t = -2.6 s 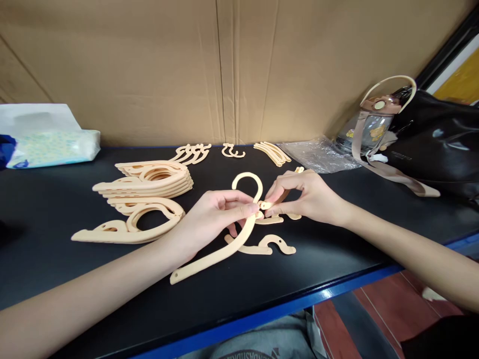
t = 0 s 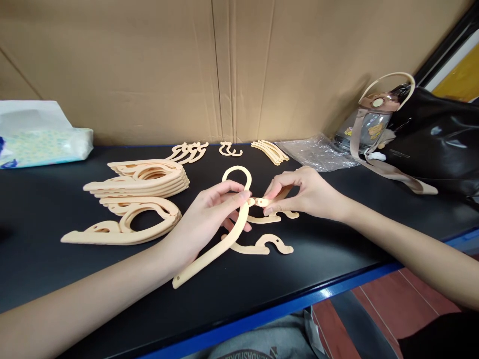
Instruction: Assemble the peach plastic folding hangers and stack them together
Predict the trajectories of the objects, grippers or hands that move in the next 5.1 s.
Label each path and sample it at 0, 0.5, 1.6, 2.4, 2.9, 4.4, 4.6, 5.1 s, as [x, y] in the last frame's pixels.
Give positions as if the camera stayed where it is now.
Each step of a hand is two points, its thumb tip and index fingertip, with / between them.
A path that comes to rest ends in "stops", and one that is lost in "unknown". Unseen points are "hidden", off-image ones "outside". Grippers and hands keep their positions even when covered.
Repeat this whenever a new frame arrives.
peach hanger body with hook: [241, 221] [237, 223] [244, 202] [264, 180] [267, 185] stops
peach hanger inner arm: [281, 194] [278, 199] [267, 190] [277, 174] stops
peach notched hanger end piece: [269, 219] [269, 219] [269, 219] [269, 219] [269, 219] [267, 229] stops
left hand: [256, 192]/[254, 201] [258, 195]/[253, 203] [254, 196]/[255, 193] [238, 204]/[250, 193] [245, 212]/[251, 214] [250, 217]/[249, 223] [265, 237]/[264, 234] [260, 235]/[259, 241]
right hand: [262, 215]/[268, 207] [259, 217]/[264, 211] [256, 204]/[266, 198] [271, 178]/[280, 178] [276, 176]/[273, 176] [280, 176]/[272, 174] stops

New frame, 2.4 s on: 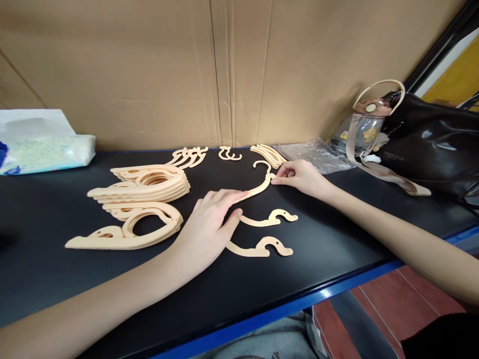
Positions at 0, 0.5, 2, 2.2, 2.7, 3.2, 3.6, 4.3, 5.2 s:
peach notched hanger end piece: [269, 221] [269, 221] [267, 232] [269, 229] [270, 231] [266, 228] [261, 230] [243, 214] [244, 232]
left hand: [239, 208]/[250, 197] [245, 216]/[251, 217] [250, 220]/[249, 226] [265, 239]/[264, 236] [260, 237]/[259, 244] [251, 233]/[262, 227] [257, 231]/[258, 220] [234, 208]/[239, 217] [254, 230]/[236, 233]
right hand: [270, 181]/[278, 182] [275, 180]/[272, 179] [279, 179]/[271, 177] [279, 179]/[271, 177] [280, 179]/[274, 177] [288, 224]/[278, 220] [270, 208]/[263, 213] [270, 220]/[263, 213] [261, 226]/[257, 225]

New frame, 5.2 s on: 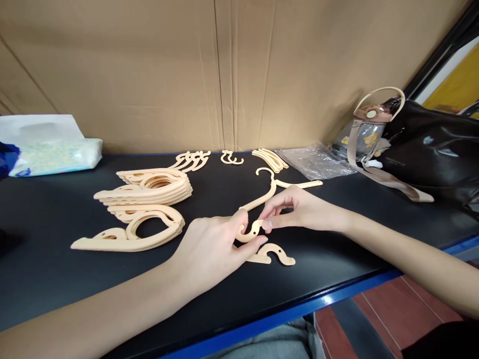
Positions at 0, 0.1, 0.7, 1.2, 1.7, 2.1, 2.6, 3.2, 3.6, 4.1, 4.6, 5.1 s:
peach hanger body with hook: [269, 193] [269, 193] [257, 204] [255, 212] [256, 212] [258, 214] [260, 215] [272, 206] [271, 205] [270, 209] [261, 207] [243, 191]
peach hanger inner arm: [299, 184] [299, 184] [308, 185] [306, 186] [305, 185] [303, 186] [307, 184] [290, 190] [290, 190] [285, 196] [278, 198] [265, 223]
peach notched hanger end piece: [245, 236] [245, 236] [236, 207] [238, 217] [238, 217] [242, 219] [243, 211] [244, 201] [247, 200] [250, 209] [255, 196] [259, 183]
left hand: [256, 234]/[238, 237] [256, 233]/[237, 241] [233, 212]/[229, 219] [249, 221]/[230, 227] [248, 220]/[229, 226] [246, 224]/[227, 230] [247, 223]/[235, 226] [236, 218]/[250, 220] [239, 215]/[250, 222] [243, 228]/[250, 216] [230, 213]/[242, 206] [246, 215]/[250, 202]
right hand: [263, 230]/[258, 229] [264, 228]/[258, 228] [262, 211]/[255, 204] [261, 212]/[260, 212] [262, 213]/[262, 214] [260, 217]/[261, 217] [264, 218]/[262, 215] [275, 214]/[271, 206] [277, 210]/[270, 196] [276, 205]/[267, 197] [272, 204]/[270, 198] [268, 231]/[246, 217]

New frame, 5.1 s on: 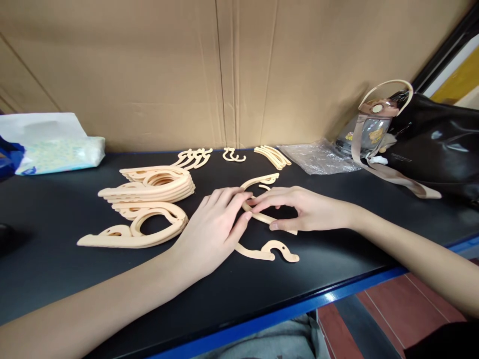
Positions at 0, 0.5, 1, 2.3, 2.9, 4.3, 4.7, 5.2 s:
peach hanger body with hook: [245, 187] [231, 185] [224, 189] [211, 196] [208, 197] [211, 197] stops
peach hanger inner arm: [268, 219] [264, 223] [267, 224] [257, 221] [255, 221] [253, 230] [254, 231] [255, 234]
peach notched hanger end piece: [262, 179] [245, 178] [242, 180] [235, 188] [235, 189] [234, 183] stops
peach notched hanger end piece: [266, 253] [266, 253] [266, 253] [287, 201] [280, 216] [300, 238] stops
left hand: [249, 212]/[252, 199] [248, 217]/[241, 211] [256, 228]/[264, 226] [246, 224]/[255, 224] [255, 228]/[257, 224] [265, 235]/[272, 228] [266, 238]/[272, 230] [265, 240]/[271, 236]
right hand: [271, 228]/[248, 214] [267, 222]/[252, 206] [288, 270]/[295, 245] [282, 188]/[287, 184] [277, 220]/[277, 220] [285, 244]/[288, 244] [286, 245]/[290, 245] [287, 247]/[293, 249]

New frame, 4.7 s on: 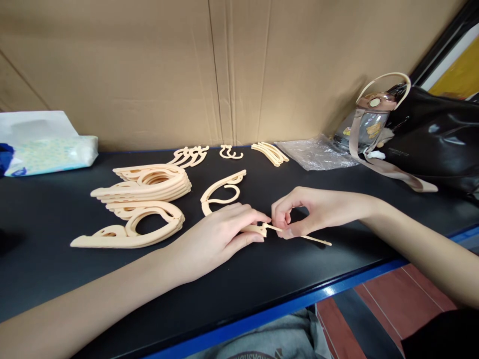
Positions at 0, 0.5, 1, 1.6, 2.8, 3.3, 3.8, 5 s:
peach hanger body with hook: [207, 194] [209, 193] [210, 192] [211, 192] [211, 190] [212, 190] [211, 190] [219, 180]
peach hanger inner arm: [251, 228] [252, 231] [251, 232] [253, 233] [251, 233] [252, 234] [255, 234] [254, 212]
peach notched hanger end piece: [299, 235] [301, 236] [299, 243] [299, 243] [300, 236] [302, 250] [299, 242] [279, 198]
left hand: [263, 235]/[270, 226] [263, 237]/[269, 233] [264, 239]/[265, 242] [266, 242]/[268, 238] [265, 243]/[273, 234] [268, 241]/[273, 242] [266, 242]/[275, 234] [247, 212]/[237, 187]
right hand: [284, 241]/[287, 242] [285, 244]/[291, 245] [284, 253]/[288, 252] [284, 254]/[290, 253] [287, 245]/[294, 248] [285, 266]/[290, 260] [284, 265]/[295, 255] [276, 217]/[271, 197]

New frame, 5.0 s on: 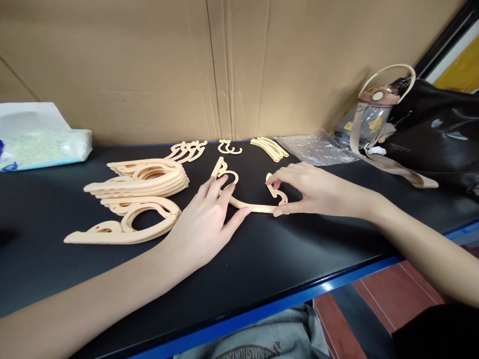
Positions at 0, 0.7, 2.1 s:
peach hanger body with hook: [216, 176] [262, 210] [265, 224]
peach hanger inner arm: [252, 207] [280, 197] [268, 192]
peach notched hanger end piece: [222, 169] [251, 186] [240, 217]
peach notched hanger end piece: [278, 193] [269, 182] [248, 194]
left hand: [246, 208]/[235, 183] [237, 218]/[265, 208] [256, 230]/[254, 190]
right hand: [275, 213]/[270, 193] [282, 182]/[267, 174] [284, 221]/[253, 189]

